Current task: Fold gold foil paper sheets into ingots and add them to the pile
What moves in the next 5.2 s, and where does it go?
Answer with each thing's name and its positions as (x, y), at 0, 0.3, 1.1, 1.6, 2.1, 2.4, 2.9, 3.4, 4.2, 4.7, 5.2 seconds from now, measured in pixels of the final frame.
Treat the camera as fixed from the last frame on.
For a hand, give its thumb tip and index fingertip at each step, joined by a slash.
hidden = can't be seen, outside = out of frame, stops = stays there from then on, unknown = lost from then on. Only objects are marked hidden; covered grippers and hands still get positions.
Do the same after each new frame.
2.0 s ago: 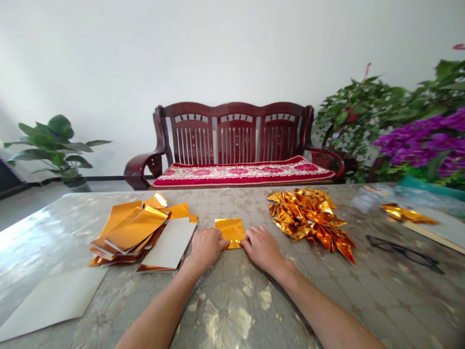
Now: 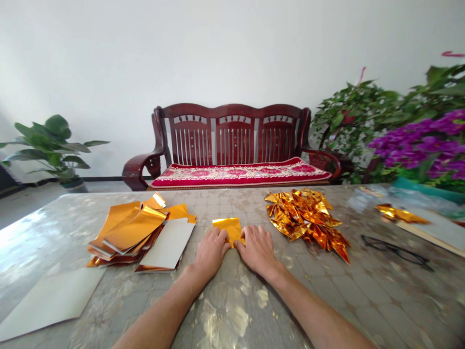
left hand: (228, 243)/(227, 242) (222, 241)/(223, 242) (233, 249)/(231, 251) (231, 247)/(234, 223) (227, 236)/(230, 237) (224, 239)/(232, 236) (229, 242)/(228, 247) (229, 241)/(229, 246) (227, 239)/(224, 242) (228, 239)/(229, 236) (234, 252)/(237, 247)
right hand: (238, 240)/(243, 238) (244, 239)/(245, 237) (245, 240)/(245, 237) (244, 243)/(239, 224) (247, 237)/(243, 238) (253, 235)/(246, 239) (242, 245)/(242, 246) (243, 242)/(243, 245) (246, 239)/(244, 238) (247, 239)/(245, 235) (244, 239)/(244, 240)

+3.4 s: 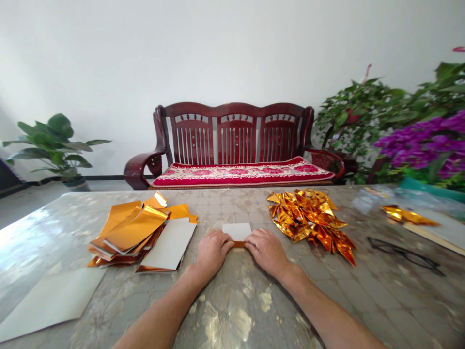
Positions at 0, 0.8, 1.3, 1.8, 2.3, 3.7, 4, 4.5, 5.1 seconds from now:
gold foil sheet with white backing: (237, 235) (237, 235) (237, 235) (237, 233) (236, 235) (236, 243) (233, 244) (241, 244) (241, 244)
left hand: (231, 242)/(231, 247) (229, 240)/(226, 243) (230, 240)/(231, 237) (237, 254)/(240, 248) (233, 258)/(235, 254) (225, 240)/(231, 236) (214, 232)/(224, 226) (231, 251)/(240, 255) (229, 248)/(235, 250)
right hand: (246, 244)/(246, 246) (249, 240)/(247, 239) (249, 239)/(247, 236) (247, 240)/(247, 241) (251, 238)/(252, 235) (246, 250)/(234, 251) (242, 252)/(232, 252) (250, 244)/(244, 243) (250, 261)/(245, 243)

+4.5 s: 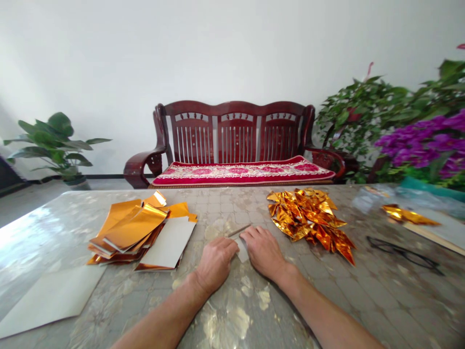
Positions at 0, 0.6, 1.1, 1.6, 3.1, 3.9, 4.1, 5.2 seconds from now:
left hand: (230, 250)/(239, 254) (229, 247)/(235, 249) (232, 246)/(234, 246) (227, 243)/(229, 245) (231, 240)/(229, 244) (229, 236)/(225, 243) stops
right hand: (249, 243)/(244, 242) (249, 259)/(244, 242) (248, 244)/(246, 244) (248, 242)/(245, 242) (252, 234)/(250, 236) (254, 232)/(251, 235) (254, 231)/(251, 234) (250, 231)/(248, 232)

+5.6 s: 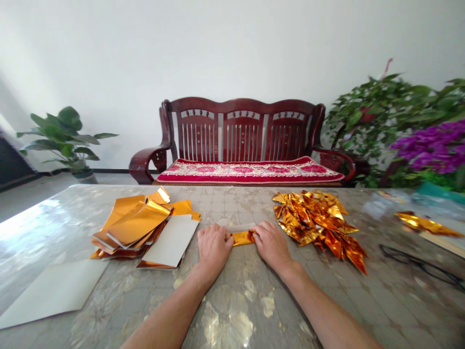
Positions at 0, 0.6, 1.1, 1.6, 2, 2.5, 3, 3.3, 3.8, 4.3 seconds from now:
left hand: (230, 237)/(226, 240) (237, 244)/(243, 244) (238, 246)/(241, 248) (239, 246)/(240, 249) (238, 247)/(240, 249) (245, 258)/(246, 249) (253, 269)/(248, 247) (252, 270)/(246, 245) (247, 274)/(239, 248) (254, 273)/(247, 256)
right hand: (255, 233)/(251, 232) (255, 233)/(250, 233) (259, 233)/(254, 233) (259, 235)/(255, 237) (260, 237)/(256, 239) (260, 237)/(257, 238) (261, 231)/(258, 231) (252, 236)/(250, 223) (257, 234)/(255, 223) (257, 233)/(249, 229)

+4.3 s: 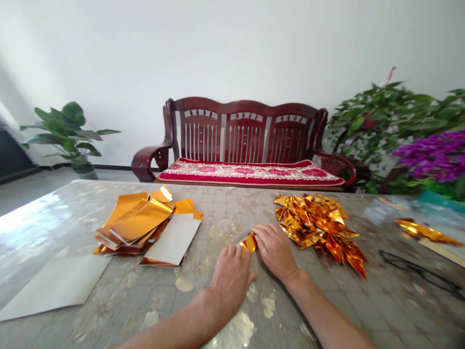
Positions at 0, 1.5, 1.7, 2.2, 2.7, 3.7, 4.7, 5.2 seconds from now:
gold foil sheet with white backing: (248, 243) (246, 238) (246, 237) (246, 236) stops
left hand: (255, 274)/(248, 257) (235, 251)/(242, 252) (240, 250)/(240, 251) (241, 244)/(239, 249) (239, 242)/(242, 244) (235, 239)/(239, 240) (235, 239)/(239, 241) (234, 243)/(239, 245)
right hand: (258, 235)/(251, 231) (249, 246)/(250, 253) (249, 243)/(251, 251) (247, 245)/(248, 248) (249, 241)/(247, 243) (249, 234)/(248, 239) (246, 242)/(247, 246) (244, 243)/(245, 247)

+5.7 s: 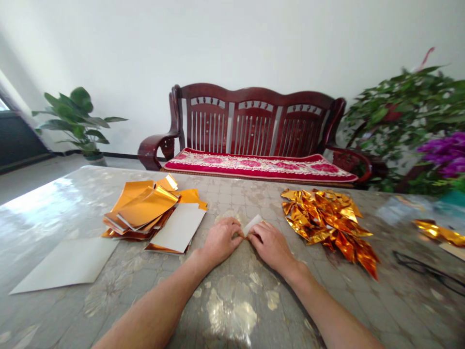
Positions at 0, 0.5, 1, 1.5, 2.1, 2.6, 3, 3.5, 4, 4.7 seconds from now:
left hand: (240, 237)/(243, 239) (239, 237)/(242, 240) (241, 234)/(241, 238) (242, 236)/(240, 238) (242, 236)/(239, 237) (242, 236)/(240, 235) (243, 237)/(244, 232) (248, 252)/(253, 247) (255, 257)/(257, 245) (254, 259)/(255, 247)

